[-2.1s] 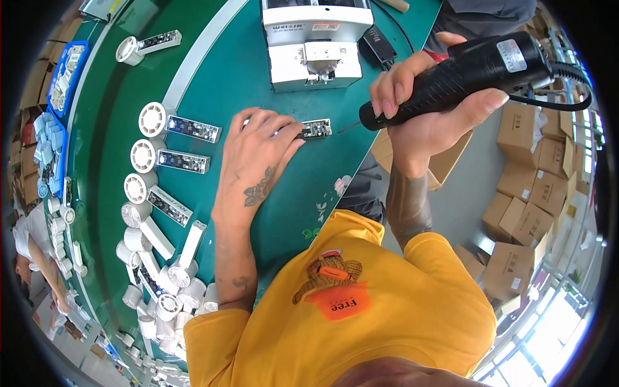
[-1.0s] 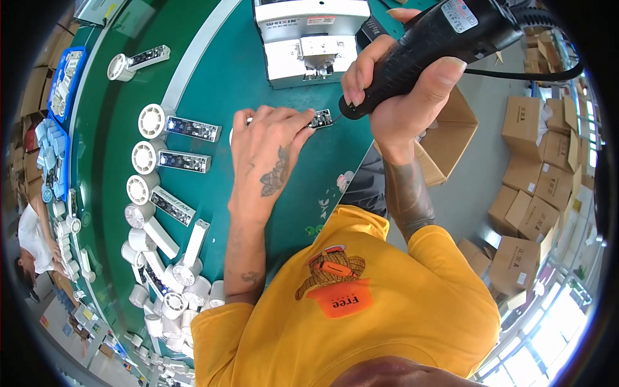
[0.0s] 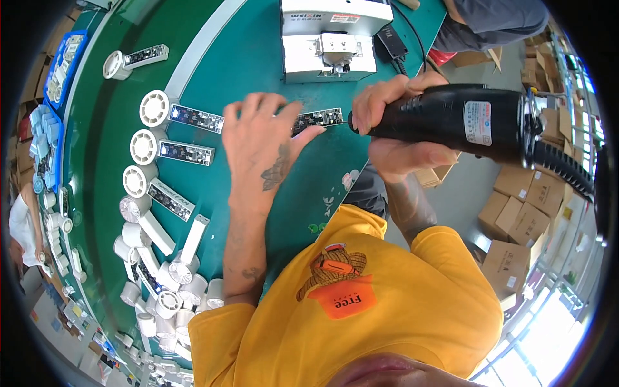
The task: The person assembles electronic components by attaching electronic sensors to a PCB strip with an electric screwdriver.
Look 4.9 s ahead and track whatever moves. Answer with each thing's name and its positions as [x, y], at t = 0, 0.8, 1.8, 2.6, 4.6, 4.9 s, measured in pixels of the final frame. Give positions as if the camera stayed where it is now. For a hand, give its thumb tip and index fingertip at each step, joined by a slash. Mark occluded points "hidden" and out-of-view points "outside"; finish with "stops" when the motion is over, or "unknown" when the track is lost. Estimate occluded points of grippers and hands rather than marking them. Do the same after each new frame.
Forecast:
black electric screwdriver: [450, 118] [407, 42] [428, 43] [370, 16] [345, 43] [352, 58]
white handheld fan with exposed circuit board: [300, 122] [305, 127] [306, 125] [324, 125] [306, 136] [302, 141]
left hand: [314, 127]/[303, 111] [313, 135]/[293, 117] [314, 136]/[294, 117] [335, 115]/[316, 101] [256, 96]/[291, 85] [258, 95]/[292, 86]
right hand: [455, 172]/[400, 68] [451, 44]/[391, 21] [467, 66]/[397, 23] outside [369, 17]/[336, 15] [413, 77]/[333, 55]

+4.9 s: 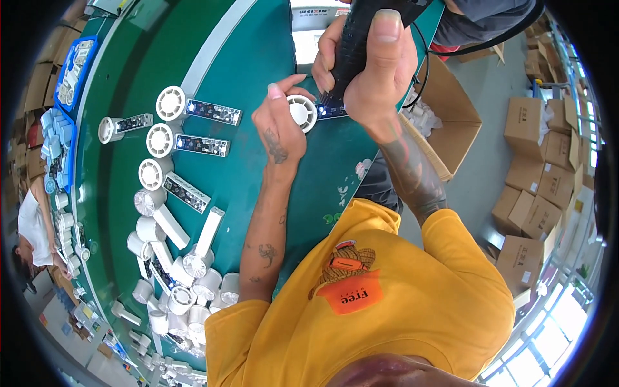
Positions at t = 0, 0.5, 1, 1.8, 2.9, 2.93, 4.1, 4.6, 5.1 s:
black electric screwdriver: [356, 39] [431, 92] [455, 91] outside [443, 76] [448, 81] [405, 22] [374, 10] [345, 26]
white handheld fan with exposed circuit board: [315, 113] [314, 111] [123, 98] [95, 109] stops
white handheld fan with exposed circuit board: [123, 126] [123, 126] [123, 126] [324, 109] [300, 110] [301, 109] [301, 112] [334, 111] [335, 110]
left hand: [271, 85]/[302, 78] [303, 118]/[313, 94] [134, 93]/[109, 99] [280, 130]/[265, 94] [282, 132]/[265, 104] [283, 132]/[265, 103] [281, 131]/[262, 105] [304, 130]/[287, 101] [311, 129]/[294, 94]
right hand: [410, 47]/[339, 39] [419, 134]/[371, 54] [503, 99]/[465, 54] outside [442, 109]/[396, 45] [440, 112]/[396, 48] [402, 24]/[385, 10] outside outside

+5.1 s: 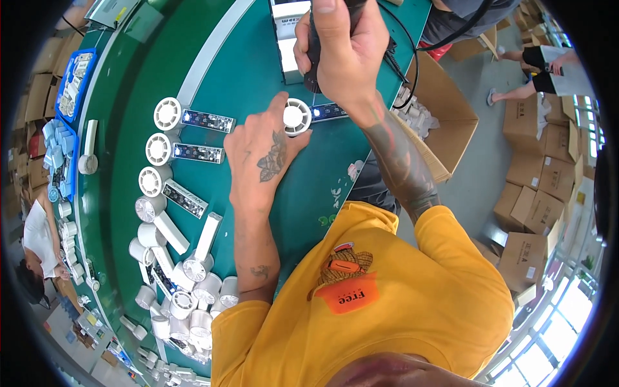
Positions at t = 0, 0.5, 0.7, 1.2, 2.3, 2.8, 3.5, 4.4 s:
black electric screwdriver: [319, 34] [334, 35] [331, 36] [330, 38] [371, 16] [345, 43] [412, 107] [479, 62]
white handheld fan with exposed circuit board: [314, 114] [314, 115] [314, 115] [313, 114] [314, 114] [314, 115] [300, 115] [103, 156]
white handheld fan with exposed circuit board: [190, 118] [190, 118] [190, 118] [190, 118] [190, 118] [190, 118] [190, 118] [254, 114]
left hand: [301, 135]/[283, 102] [300, 135]/[281, 101] [301, 135]/[282, 102] [300, 135]/[283, 103] [301, 136]/[286, 104] [301, 134]/[286, 104] [301, 132]/[302, 103] [246, 130]/[234, 103]
right hand: outside outside/[336, 7] outside/[330, 3] [337, 11]/[327, 13] [433, 6]/outside outside/[336, 0] [370, 151]/[349, 59] [511, 76]/[463, 7]

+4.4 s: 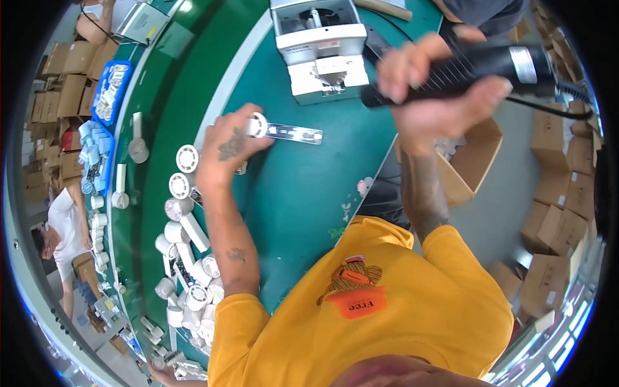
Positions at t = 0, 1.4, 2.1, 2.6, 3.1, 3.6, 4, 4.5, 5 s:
black electric screwdriver: [464, 74] [406, 103] [342, 59] [319, 53] [359, 45] [379, 54] [402, 91] [326, 49] [317, 51]
white handheld fan with exposed circuit board: [276, 131] [301, 140] [300, 139] [302, 139] [301, 139] [301, 138] [301, 139] [322, 137] [320, 137]
left hand: [267, 145]/[258, 120] [244, 124]/[290, 119] [244, 123]/[288, 120] [247, 122]/[289, 121] [247, 124]/[290, 121] [246, 123]/[289, 120] [248, 126]/[292, 122] [271, 121]/[310, 120] [271, 121]/[311, 120]
right hand: [498, 83]/[444, 17] [385, 134]/[383, 75] [339, 14]/[336, 22] [304, 3]/[313, 1] [348, 38]/[345, 45] [378, 38]/[365, 30] [376, 106]/[370, 62] [317, 5]/[323, 4] [307, 41]/[309, 45]

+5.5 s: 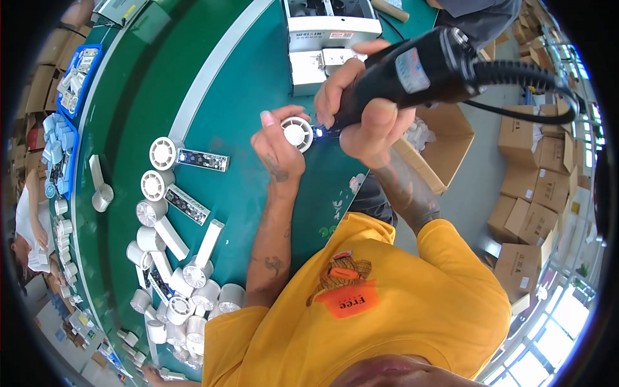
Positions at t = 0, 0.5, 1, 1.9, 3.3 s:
black electric screwdriver: [401, 79] [422, 105] [360, 58] [440, 69] [364, 62]
left hand: [261, 114]/[298, 109] [261, 116]/[297, 110] [263, 116]/[299, 111] [317, 145]/[313, 118] [322, 139]/[313, 121]
right hand: [383, 119]/[358, 42] [470, 158]/[365, 44] [435, 14]/[323, 13] [490, 45]/[412, 35] [440, 40]/[336, 18]

